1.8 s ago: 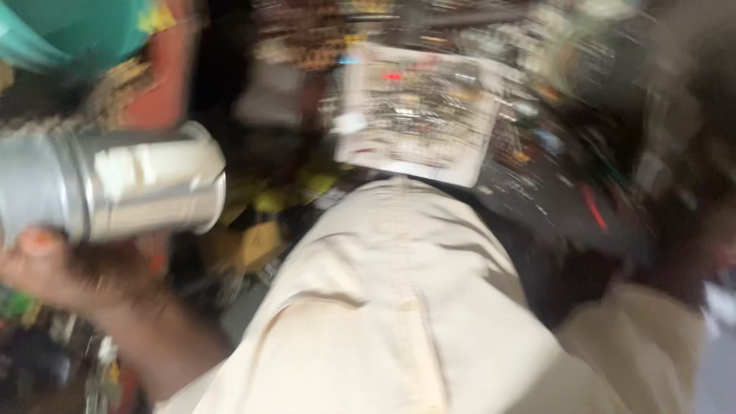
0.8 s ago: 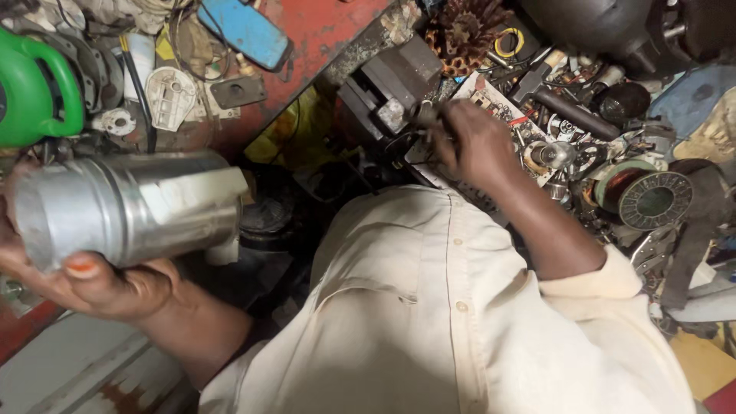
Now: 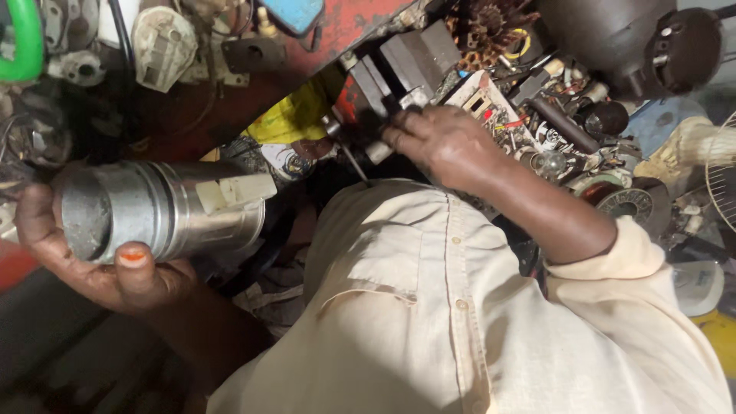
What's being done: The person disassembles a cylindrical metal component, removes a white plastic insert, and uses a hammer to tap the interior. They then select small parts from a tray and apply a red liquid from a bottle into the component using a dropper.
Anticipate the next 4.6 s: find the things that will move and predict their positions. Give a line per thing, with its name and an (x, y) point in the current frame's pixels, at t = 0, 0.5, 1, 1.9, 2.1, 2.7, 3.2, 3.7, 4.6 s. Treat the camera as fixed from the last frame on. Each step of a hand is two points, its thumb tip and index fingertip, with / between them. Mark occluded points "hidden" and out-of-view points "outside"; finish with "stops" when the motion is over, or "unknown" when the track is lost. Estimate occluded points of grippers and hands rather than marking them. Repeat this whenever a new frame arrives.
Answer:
steel mixer jar with white plastic handle: (159, 210) (210, 180) (264, 163) (268, 172) (284, 168) (467, 122) (453, 106) stops
short steel socket tube: (379, 151) (428, 99) (405, 133) (437, 108) (438, 105) hidden hidden hidden hidden
left hand: (125, 243)/(33, 183) (187, 208)/(109, 146) (265, 187)/(191, 120) (276, 186)/(208, 125) (296, 186)/(226, 119) (474, 161)/(460, 67) (460, 144)/(452, 62) (459, 140)/(449, 59) (460, 141)/(444, 56)
right hand: (427, 131)/(402, 124) (465, 94)/(441, 83) (445, 138)/(430, 113) (418, 121)/(428, 96) (419, 122)/(430, 95) (456, 144)/(481, 104) (471, 161)/(505, 127) (471, 160)/(492, 133) (497, 169)/(506, 155)

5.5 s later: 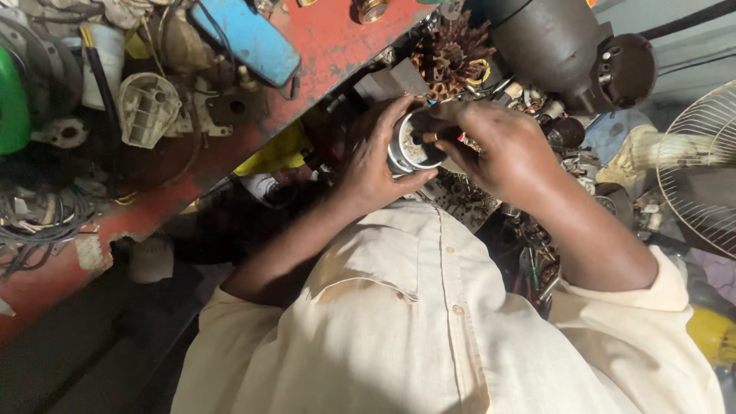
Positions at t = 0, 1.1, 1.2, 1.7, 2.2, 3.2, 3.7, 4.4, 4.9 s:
small copper bushing: (429, 137) (413, 139) (413, 139) (417, 139) (420, 139) hidden hidden hidden (415, 133)
right hand: (442, 149)/(443, 116) (426, 155)/(417, 119) (426, 154)/(417, 119) (424, 155)/(413, 110) (423, 149)/(423, 118) (425, 157)/(414, 137) (429, 155)/(427, 145) (432, 152)/(424, 129) (520, 219)/(532, 214)

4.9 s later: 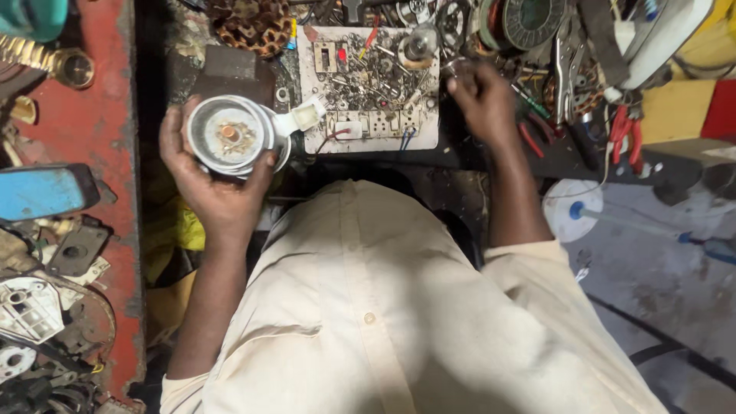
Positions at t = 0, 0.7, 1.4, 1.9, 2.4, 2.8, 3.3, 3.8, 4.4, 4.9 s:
small copper bushing: (230, 133) (229, 133) (227, 134) (225, 135) (225, 136) (224, 135) (221, 138) (218, 141) stops
left hand: (271, 153)/(173, 119) (269, 155)/(172, 120) (268, 159)/(171, 122) (267, 157)/(168, 123) (269, 157)/(163, 125) (269, 158)/(162, 127) (267, 161)/(160, 128) (262, 170)/(163, 131) stops
right hand: (446, 87)/(455, 70) (424, 120)/(432, 107) (441, 113)/(441, 105) (433, 111)/(444, 95) (389, 98)/(389, 95) (426, 83)/(423, 83) (439, 83)/(435, 79) (409, 103)/(408, 103) (404, 109)/(405, 102) (433, 84)/(433, 76)

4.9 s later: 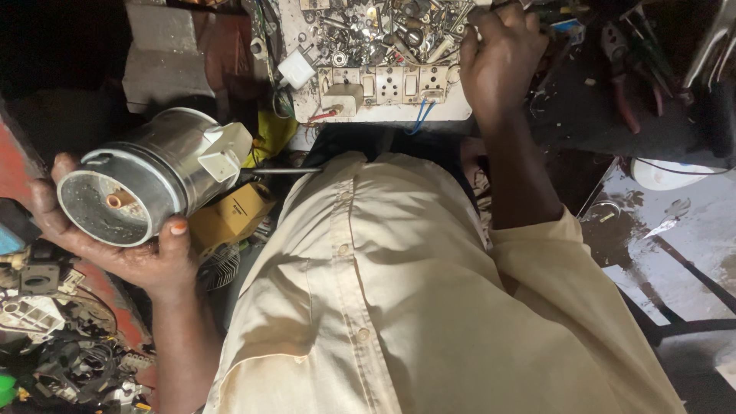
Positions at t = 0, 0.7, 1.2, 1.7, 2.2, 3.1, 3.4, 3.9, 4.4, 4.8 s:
right hand: (471, 34)/(471, 20) (414, 40)/(420, 22) (418, 38)/(420, 28) (431, 40)/(434, 26) (436, 38)/(442, 33) (424, 39)/(427, 29) (405, 41)/(398, 36) (368, 67)/(358, 57) (402, 36)/(396, 32) (376, 44)/(364, 31)

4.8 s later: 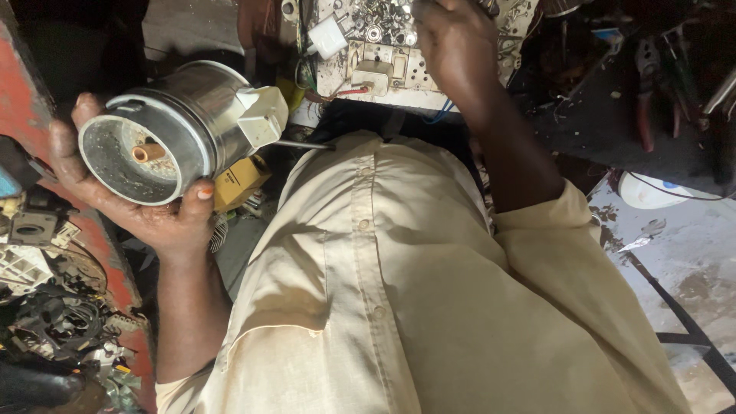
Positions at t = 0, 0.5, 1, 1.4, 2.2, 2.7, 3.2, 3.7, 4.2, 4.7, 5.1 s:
left hand: (210, 185)/(60, 140) (210, 185)/(65, 140) (206, 186)/(59, 142) (209, 191)/(56, 141) (209, 193)/(59, 141) (210, 186)/(63, 139) (206, 196)/(70, 165) (210, 191)/(59, 143) stops
right hand: (420, 24)/(412, 8) (416, 31)/(414, 19) (432, 40)/outside (417, 64)/(410, 36) (491, 26)/outside (448, 52)/(472, 2) (625, 72)/(646, 61) (722, 25)/outside (488, 42)/(495, 16) (454, 8)/outside (428, 49)/(437, 11)

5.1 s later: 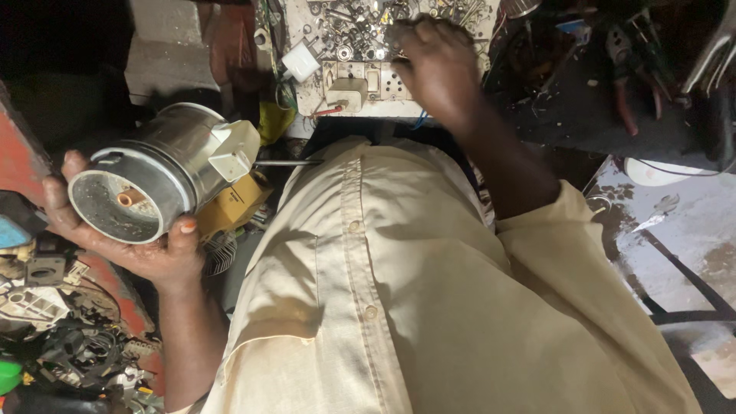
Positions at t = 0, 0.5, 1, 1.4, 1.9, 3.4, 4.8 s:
right hand: (395, 61)/(398, 25) (390, 57)/(396, 25) (367, 41)/(382, 26) (406, 84)/(407, 64) (460, 46)/(468, 35) (463, 36)/(468, 36) (445, 52)/(462, 40)

